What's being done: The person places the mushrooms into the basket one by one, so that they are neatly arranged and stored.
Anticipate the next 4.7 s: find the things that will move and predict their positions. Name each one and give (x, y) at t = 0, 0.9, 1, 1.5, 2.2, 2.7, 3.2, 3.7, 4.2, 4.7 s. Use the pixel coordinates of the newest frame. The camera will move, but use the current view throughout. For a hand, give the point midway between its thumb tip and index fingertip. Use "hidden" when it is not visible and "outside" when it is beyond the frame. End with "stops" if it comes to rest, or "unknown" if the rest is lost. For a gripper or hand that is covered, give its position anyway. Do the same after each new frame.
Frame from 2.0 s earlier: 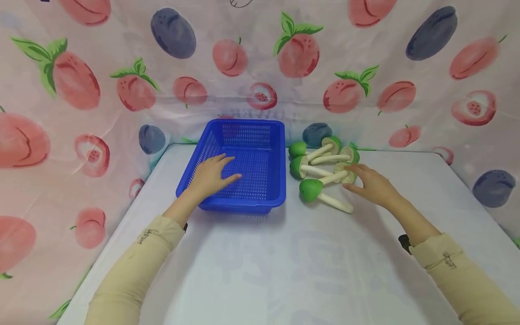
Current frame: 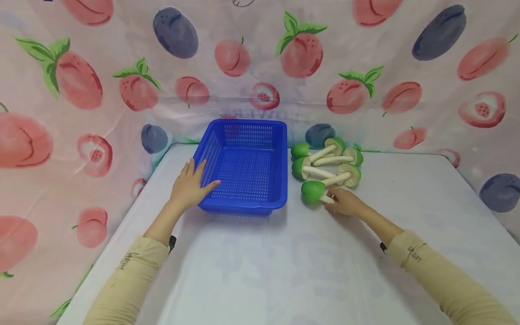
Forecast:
green-capped toy mushroom: (326, 199) (325, 196) (325, 195) (319, 179) (285, 148) (256, 133) (250, 131) (236, 131) (242, 137) (247, 146)
right hand: (327, 203) (326, 202) (325, 200) (318, 184) (290, 154) (264, 138) (259, 136) (245, 136) (246, 143) (251, 151)

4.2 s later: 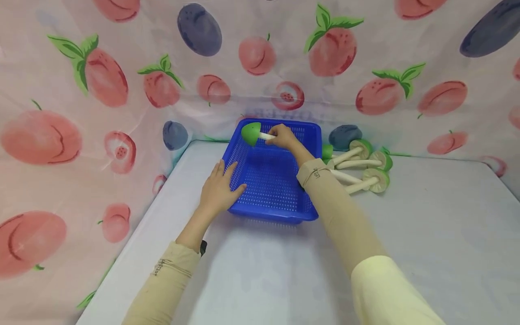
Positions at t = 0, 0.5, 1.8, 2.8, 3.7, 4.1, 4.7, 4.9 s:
green-capped toy mushroom: (262, 136) (266, 145) (270, 150) stops
right hand: (266, 142) (269, 150) (271, 129) (299, 95) (379, 151) (377, 161) (379, 166) (377, 167)

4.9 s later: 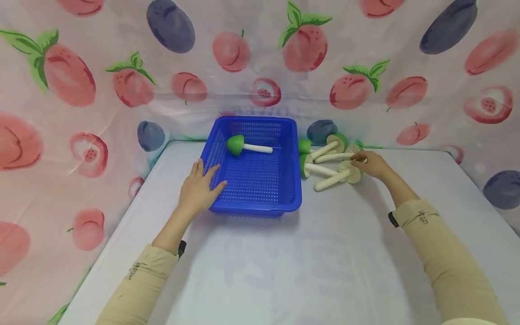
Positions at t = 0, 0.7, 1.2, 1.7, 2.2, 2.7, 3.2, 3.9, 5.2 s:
green-capped toy mushroom: (340, 177) (347, 182) (346, 184) (347, 181) (346, 168) (324, 149) (292, 142) (266, 150) (263, 150)
right hand: (351, 160) (354, 170) (353, 177) (353, 173) (351, 163) (330, 146) (297, 139) (270, 148) (271, 145)

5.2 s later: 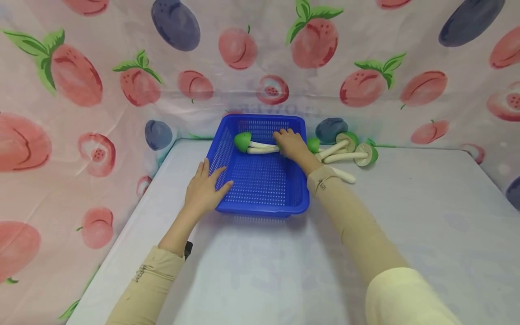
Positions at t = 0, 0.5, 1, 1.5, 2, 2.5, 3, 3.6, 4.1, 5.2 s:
green-capped toy mushroom: (336, 172) (336, 172) (336, 172) (336, 172) (336, 172) (330, 171) (329, 170) (334, 162) (336, 143) (290, 112)
right hand: (279, 144) (277, 136) (278, 129) (302, 143) (321, 160) (326, 166) (327, 166) (333, 158) (333, 138) (291, 109)

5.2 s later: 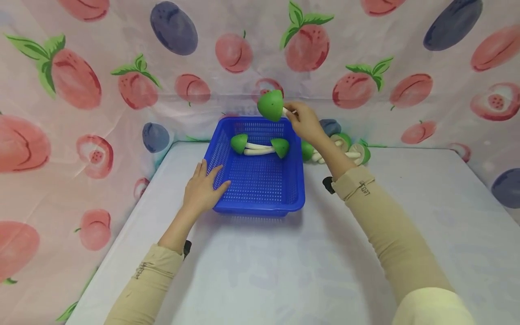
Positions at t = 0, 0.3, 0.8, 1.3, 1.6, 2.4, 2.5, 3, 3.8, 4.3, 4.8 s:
green-capped toy mushroom: (284, 110) (272, 109) (254, 116) (248, 122) (249, 133) (244, 158) stops
right hand: (286, 110) (274, 109) (256, 115) (251, 124) (249, 132) (243, 157) (245, 158) (245, 158) (248, 163) (247, 161) (244, 158)

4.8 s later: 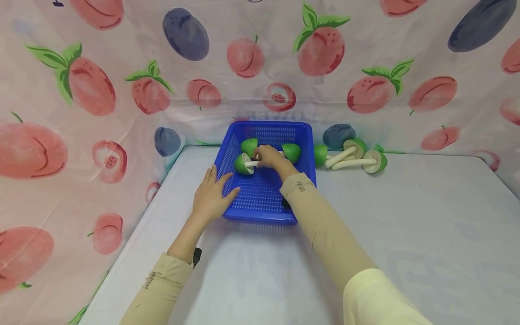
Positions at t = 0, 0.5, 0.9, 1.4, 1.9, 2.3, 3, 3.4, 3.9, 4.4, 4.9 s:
green-capped toy mushroom: (362, 162) (362, 162) (362, 162) (362, 162) (362, 162) (362, 162) (362, 162) (365, 164) (365, 171) (364, 174) (364, 176)
right hand: (255, 163) (247, 148) (245, 114) (256, 117) (306, 132) (332, 148) (377, 155) (383, 160) (381, 165) (376, 166) (373, 171)

